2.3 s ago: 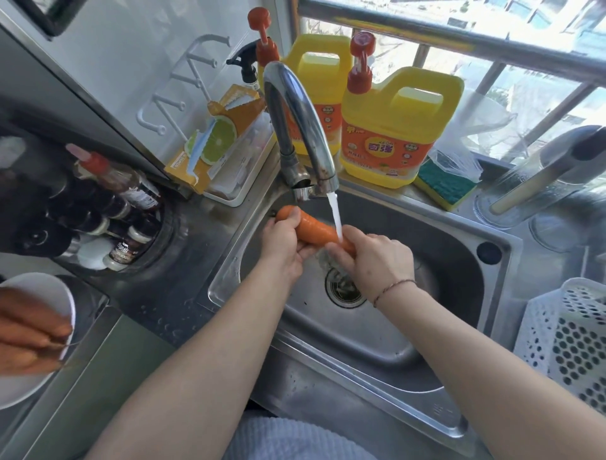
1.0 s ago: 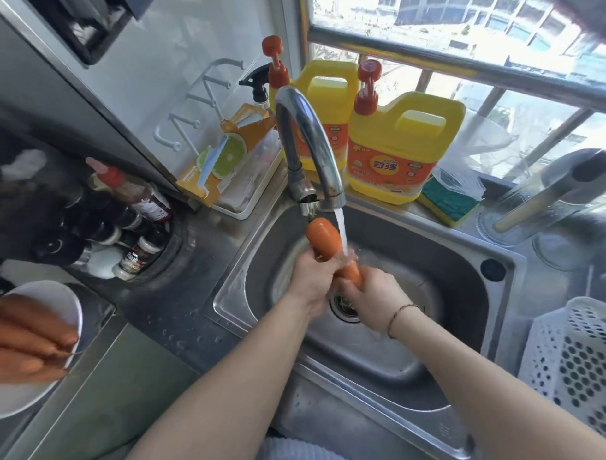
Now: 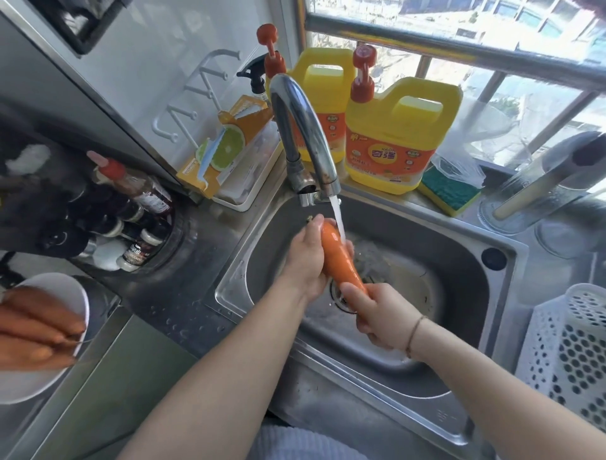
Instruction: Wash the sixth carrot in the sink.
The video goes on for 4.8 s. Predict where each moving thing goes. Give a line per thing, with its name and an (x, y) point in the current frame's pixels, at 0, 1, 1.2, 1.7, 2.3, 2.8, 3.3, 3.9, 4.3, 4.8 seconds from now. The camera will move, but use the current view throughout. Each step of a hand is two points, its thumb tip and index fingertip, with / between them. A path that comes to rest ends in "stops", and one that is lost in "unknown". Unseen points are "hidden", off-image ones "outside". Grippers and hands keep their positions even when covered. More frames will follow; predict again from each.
large smooth orange carrot: (341, 261) (359, 260) (359, 260) (358, 262) (360, 261) (357, 259) (342, 242) (347, 253) (348, 248) (315, 234)
left hand: (324, 216)/(336, 227) (329, 235)/(338, 229) (332, 240)/(340, 230) (333, 240)/(339, 232) (335, 242)/(340, 235) (348, 236)/(348, 240) (349, 247)/(305, 211) (330, 236)/(311, 214) (325, 224)/(308, 205) (300, 215)/(285, 211)
right hand: (340, 282)/(356, 311) (365, 285)/(389, 291) (363, 286)/(384, 298) (362, 287)/(382, 302) (367, 285)/(392, 289) (371, 281)/(380, 260) (373, 261)/(359, 272) (374, 264)/(351, 282) (376, 264)/(354, 282) (347, 257)/(344, 244)

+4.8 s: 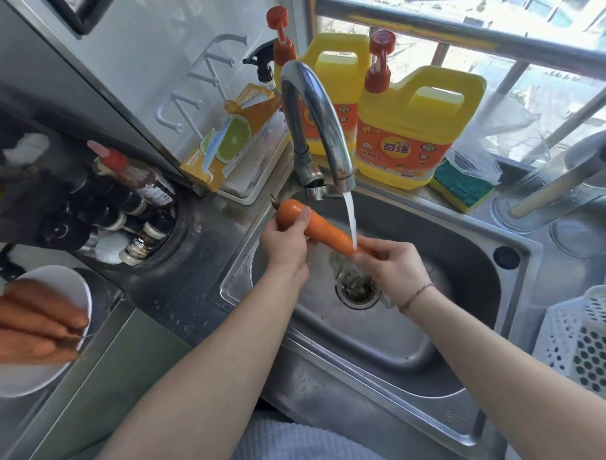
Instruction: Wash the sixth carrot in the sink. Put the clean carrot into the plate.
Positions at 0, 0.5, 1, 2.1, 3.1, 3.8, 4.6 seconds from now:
large smooth orange carrot: (324, 230) (332, 232) (370, 263) (336, 265) (119, 269) (45, 285) (57, 285)
left hand: (308, 210)/(293, 206) (331, 217)/(311, 202) (322, 218)/(328, 220) (272, 268)/(261, 274) (7, 276)/(19, 269) outside outside
right hand: (357, 254)/(353, 240) (356, 248)/(341, 250) (403, 266)/(376, 299) (350, 327)/(348, 310) (68, 301)/(59, 306) outside outside

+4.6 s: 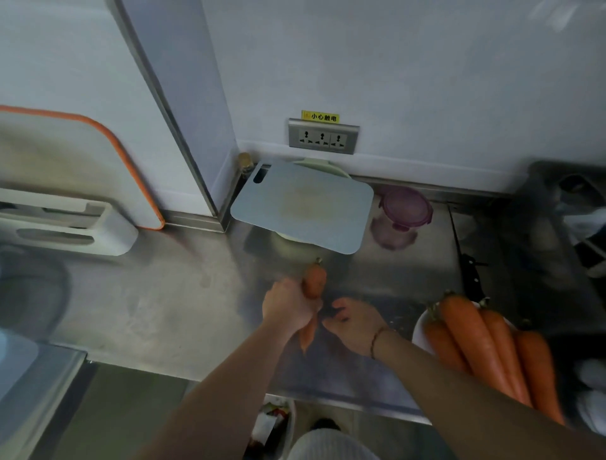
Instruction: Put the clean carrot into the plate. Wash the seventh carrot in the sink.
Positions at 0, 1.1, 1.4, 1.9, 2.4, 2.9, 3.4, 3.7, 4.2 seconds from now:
tapered orange carrot with stem stub: (311, 304) outside outside outside outside outside outside outside outside
left hand: (321, 302)/(307, 296) outside outside outside outside outside outside outside outside
right hand: (322, 317)/(328, 309) outside outside outside outside outside outside outside outside

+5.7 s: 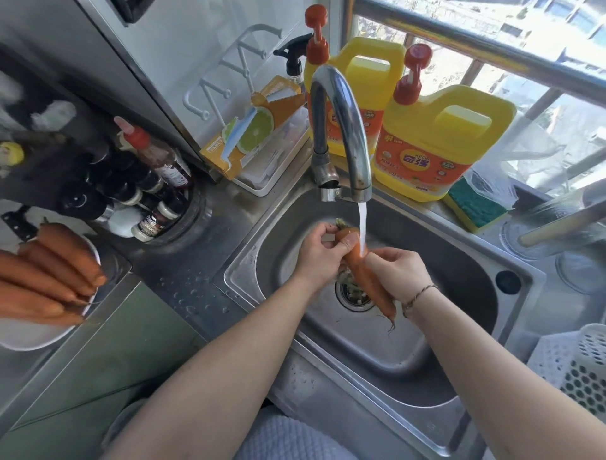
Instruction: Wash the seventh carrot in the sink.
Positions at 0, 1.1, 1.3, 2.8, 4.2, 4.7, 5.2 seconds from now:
left hand: (353, 237)/(346, 234) (343, 228)/(337, 230) (344, 229)/(341, 229) (361, 237)/(362, 238) (365, 262)/(359, 237) (360, 249)/(364, 237) (371, 263)/(366, 238)
right hand: (363, 259)/(357, 258) (358, 264)/(356, 253) (359, 258)/(360, 249) (372, 267)/(370, 250) (369, 278)/(356, 276) (375, 279)/(360, 279) (377, 279)/(362, 279)

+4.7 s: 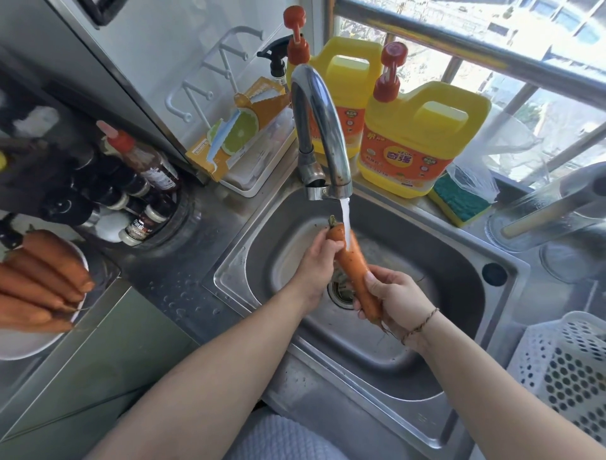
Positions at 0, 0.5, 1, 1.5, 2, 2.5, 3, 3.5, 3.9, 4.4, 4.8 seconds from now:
left hand: (347, 246)/(351, 234) (358, 259)/(352, 235) (359, 260)/(352, 235) (344, 243)/(347, 233) (344, 241)/(348, 236) (337, 239)/(348, 236) (351, 245)/(354, 237) (336, 241)/(345, 241) (353, 235)/(357, 236) (350, 249)/(346, 227) (357, 268)/(348, 230)
right hand: (362, 276)/(348, 275) (364, 275)/(350, 275) (360, 276)/(351, 270) (358, 275)/(350, 267) (361, 280)/(347, 278) (362, 280)/(353, 268) (366, 283)/(359, 270) (358, 286)/(362, 261) (362, 299)/(364, 303) (354, 284)/(355, 284) (351, 291)/(352, 290)

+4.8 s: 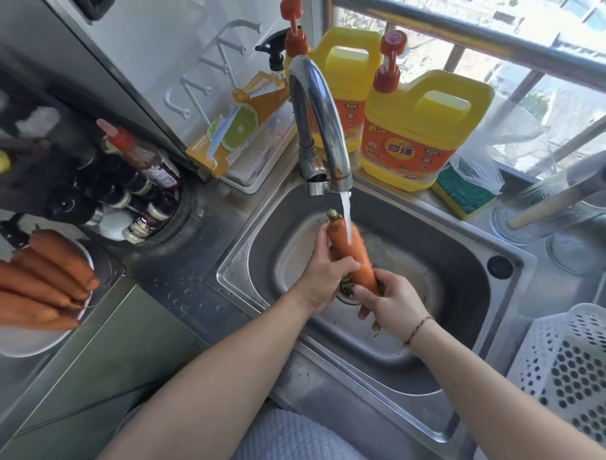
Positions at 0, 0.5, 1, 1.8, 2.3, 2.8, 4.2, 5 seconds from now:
tapered orange carrot with stem stub: (358, 260) (356, 259) (358, 265) (365, 264) (367, 263) (369, 261) (367, 262) (374, 269)
left hand: (359, 262)/(350, 225) (348, 245)/(344, 224) (335, 233)/(347, 231) (350, 238)/(352, 232) (349, 249)/(360, 238) (356, 240)/(363, 232) (344, 241)/(354, 234) (348, 251)/(358, 235)
right hand: (354, 286)/(355, 284) (354, 285)/(353, 283) (358, 294)/(358, 290) (368, 279)/(367, 275) (376, 280)/(372, 276) (377, 274)/(374, 271) (373, 275)/(370, 272) (380, 276)/(370, 280)

